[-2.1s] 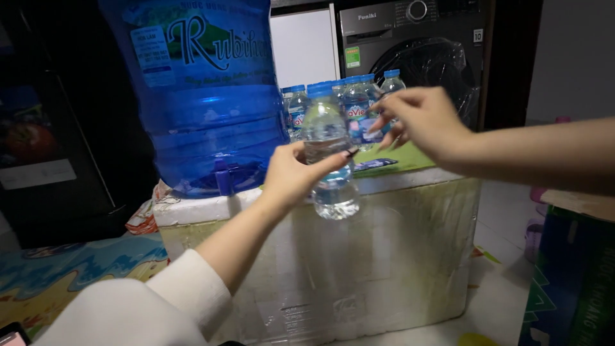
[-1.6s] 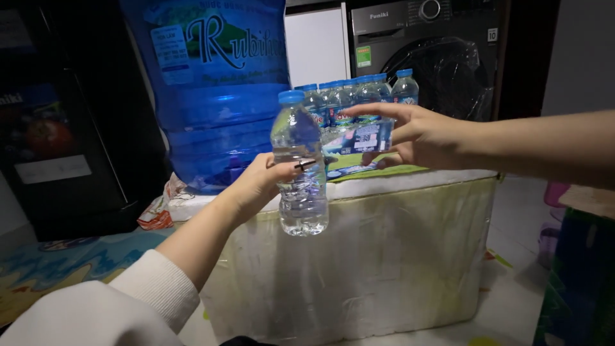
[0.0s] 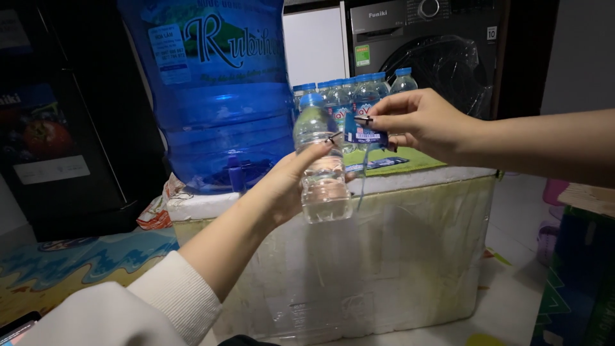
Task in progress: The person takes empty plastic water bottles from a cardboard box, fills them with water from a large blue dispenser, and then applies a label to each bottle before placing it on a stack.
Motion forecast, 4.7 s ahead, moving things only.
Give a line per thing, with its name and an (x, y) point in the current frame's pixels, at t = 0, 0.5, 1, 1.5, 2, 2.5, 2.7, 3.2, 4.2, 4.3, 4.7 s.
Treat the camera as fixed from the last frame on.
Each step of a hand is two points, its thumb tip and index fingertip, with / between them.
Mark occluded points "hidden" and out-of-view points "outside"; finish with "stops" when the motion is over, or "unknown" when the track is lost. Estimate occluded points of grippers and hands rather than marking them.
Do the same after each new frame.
clear plastic water bottle: (320, 161) (329, 163) (332, 166) (342, 172) (336, 166) (352, 169) (353, 169) (346, 168) (331, 165) (332, 165) (333, 157)
blue LaVie label: (365, 139) (366, 138) (374, 158) (366, 145) (365, 153) (366, 154) (368, 153) (357, 151) (334, 142) stops
left hand: (335, 138)/(334, 150) (331, 155)/(327, 156) (373, 163)/(344, 153) (347, 178)/(331, 157) (370, 175)/(349, 164) (371, 155)/(365, 148) (359, 122)/(326, 148) (333, 134)/(354, 151) (303, 134)/(346, 159) (304, 136)/(346, 158) (306, 126)/(347, 143)
right hand: (370, 125)/(365, 119) (370, 120)/(366, 116) (366, 135)/(363, 129) (369, 135)/(365, 128) (365, 139)/(360, 131) (365, 146)/(364, 135) (365, 145)/(365, 134) (362, 141)/(367, 136) (361, 143)/(362, 126) (359, 145)/(362, 126) (360, 142)/(362, 131)

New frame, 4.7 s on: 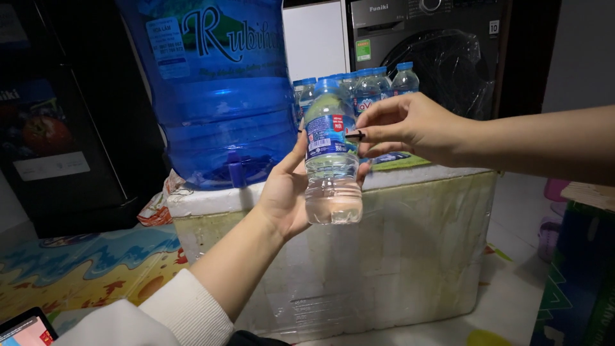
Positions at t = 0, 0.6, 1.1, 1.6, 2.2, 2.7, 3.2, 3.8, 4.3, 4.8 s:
clear plastic water bottle: (332, 154) (348, 150) (355, 151) (360, 142) (359, 149) (359, 158) (360, 165) (356, 173) stops
blue LaVie label: (332, 136) (353, 140) (360, 137) (368, 129) (337, 141) (327, 150) (342, 143) (346, 152) (347, 151) (348, 159)
left hand: (304, 123)/(346, 139) (337, 129)/(329, 141) (349, 128)/(335, 137) (372, 118)/(338, 126) (291, 147)/(304, 165) (281, 151)/(276, 153) (307, 129)/(306, 132) (328, 130)/(327, 118) (349, 134)/(344, 119) (353, 146)/(320, 113)
right hand: (358, 138)/(361, 128) (362, 141)/(351, 141) (367, 145)/(355, 146) (374, 140)/(361, 138) (377, 135)/(365, 139) (374, 143)/(367, 150) (371, 143)/(359, 157) (368, 152)/(358, 167) (370, 156)/(355, 164) (369, 166)/(355, 168)

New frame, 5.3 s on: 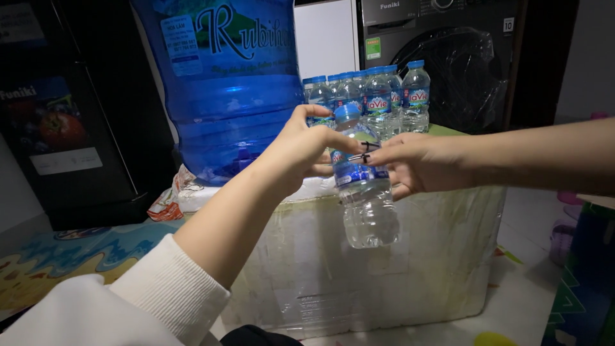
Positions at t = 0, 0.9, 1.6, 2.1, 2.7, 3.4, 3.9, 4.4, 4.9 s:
clear plastic water bottle: (362, 177) (362, 171) (369, 169) (387, 178) (397, 162) (433, 106) (461, 99) (456, 92) (443, 93)
blue LaVie label: (358, 164) (357, 150) (362, 147) (367, 141) (370, 135) (443, 105) (471, 98) (461, 85) (446, 87)
left hand: (359, 147)/(328, 117) (368, 119)/(333, 117) (357, 86)/(361, 117) (334, 163)/(396, 128) (345, 149)/(405, 101) (446, 98)/(406, 95) (499, 86)/(439, 89) (456, 106)/(434, 87) (439, 111)/(419, 92)
right hand: (371, 162)/(362, 172) (367, 164)/(363, 161) (378, 156)/(371, 162) (396, 149)/(378, 152) (421, 131)/(389, 144) (422, 148)/(436, 107) (442, 131)/(454, 113) (451, 119)/(455, 103) (443, 118)/(444, 102)

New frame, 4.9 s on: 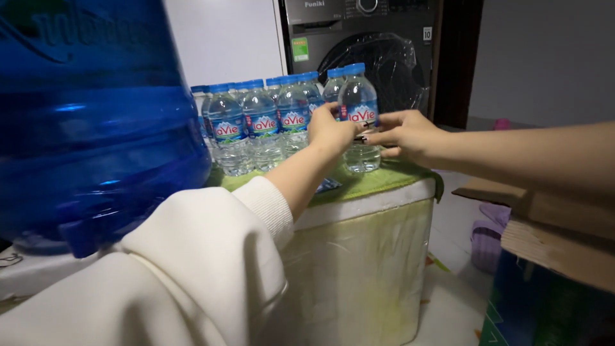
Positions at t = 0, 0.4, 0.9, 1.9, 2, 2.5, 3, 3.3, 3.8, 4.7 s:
clear plastic water bottle: (358, 119) (345, 116) (339, 114) (335, 117) (334, 118) (328, 121) (334, 120) (351, 132) stops
blue LaVie label: (358, 115) (346, 113) (340, 110) (338, 115) (335, 116) (329, 119) (335, 119) (353, 131) stops
LaVie cardboard box: (554, 264) (554, 264) (554, 264) (554, 264) (554, 264) (554, 264) (554, 264) (554, 264) (554, 264) outside
left hand: (361, 133)/(339, 109) (349, 127)/(331, 102) (345, 121)/(323, 105) (340, 128)/(326, 113) (343, 132)/(326, 122) (341, 136)/(324, 129) (331, 132)/(322, 130) (331, 119)/(326, 116) (463, 148)/(461, 148) (511, 194)/(491, 186)
right hand: (364, 144)/(365, 123) (353, 137)/(365, 114) (347, 135)/(356, 108) (347, 137)/(358, 120) (345, 138)/(357, 121) (343, 141)/(354, 131) (350, 141)/(363, 129) (376, 125)/(388, 117) (591, 161)/(594, 168) outside

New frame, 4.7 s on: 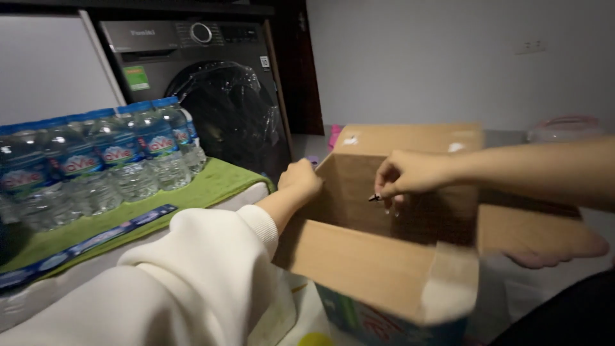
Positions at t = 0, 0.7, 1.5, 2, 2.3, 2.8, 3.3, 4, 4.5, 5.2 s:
LaVie cardboard box: (399, 235) (341, 176) (362, 186) (379, 217) (371, 242) (390, 268) (390, 268) (390, 268) hidden hidden
clear plastic water bottle: hidden hidden (392, 169) (379, 158) (369, 150) (346, 172) (256, 167) outside outside (18, 294)
blue bottle cap: hidden hidden hidden (324, 166) (316, 132) (295, 153) (209, 119) outside outside outside
left hand: (316, 179)/(307, 177) (241, 56)/(254, 40) (256, 93)/(266, 83) (284, 174)/(278, 169) (288, 194)/(277, 190) (283, 148)/(286, 141) (200, 116)/(209, 108) outside outside outside
right hand: (383, 198)/(384, 199) (345, 178)/(340, 154) (377, 192)/(380, 180) (398, 136)/(373, 138) (397, 137)/(370, 122) (372, 160)/(351, 143) (285, 168)/(255, 151) outside outside outside/(2, 278)

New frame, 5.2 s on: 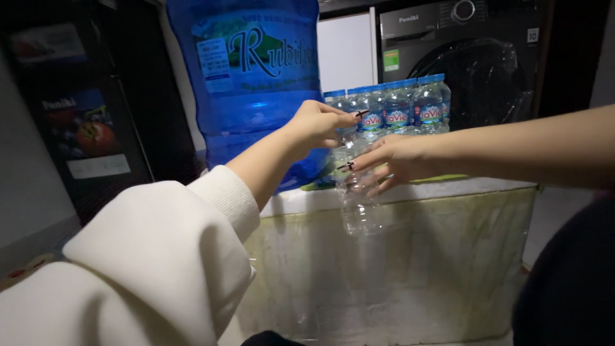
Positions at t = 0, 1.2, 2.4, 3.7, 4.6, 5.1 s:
clear plastic water bottle: (357, 178) (346, 226) (294, 232) stops
blue bottle cap: (346, 122) (362, 168) stops
left hand: (359, 118)/(349, 119) (321, 137)/(331, 126) (284, 158)/(281, 158) (282, 151)/(277, 154) (284, 152)/(274, 157) (284, 151)/(273, 158)
right hand: (352, 166)/(352, 167) (342, 218)/(339, 216) (288, 222)/(298, 217) stops

